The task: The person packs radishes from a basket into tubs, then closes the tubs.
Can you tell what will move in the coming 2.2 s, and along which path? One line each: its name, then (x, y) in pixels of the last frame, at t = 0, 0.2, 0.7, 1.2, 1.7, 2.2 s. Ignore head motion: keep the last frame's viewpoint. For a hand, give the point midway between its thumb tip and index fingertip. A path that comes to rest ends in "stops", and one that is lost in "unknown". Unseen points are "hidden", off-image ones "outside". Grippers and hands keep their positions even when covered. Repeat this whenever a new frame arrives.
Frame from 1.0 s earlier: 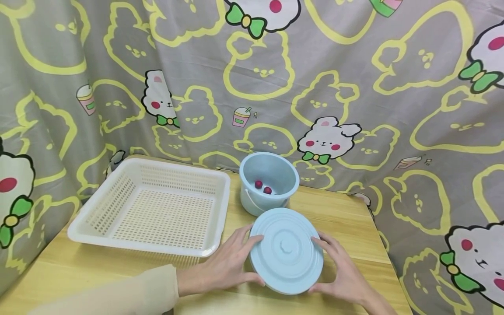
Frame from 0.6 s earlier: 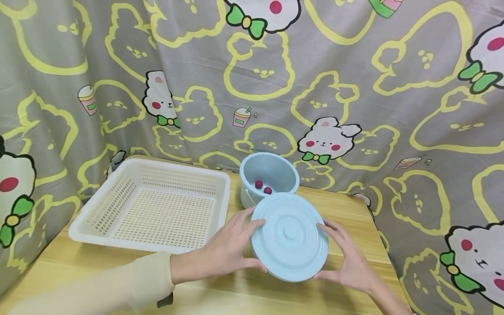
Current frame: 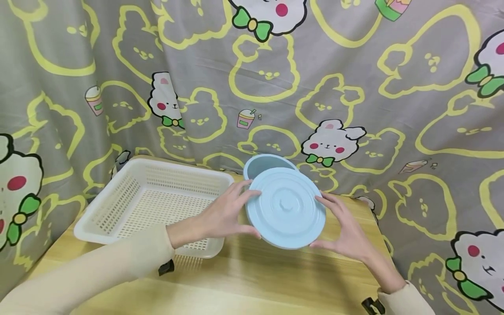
light blue round lid: (286, 208) (282, 199) (278, 186) (274, 181) (274, 179) hidden
left hand: (261, 216) (259, 207) (256, 191) (253, 183) (254, 181) unknown
right hand: (313, 223) (310, 214) (303, 200) (297, 193) (296, 190) unknown

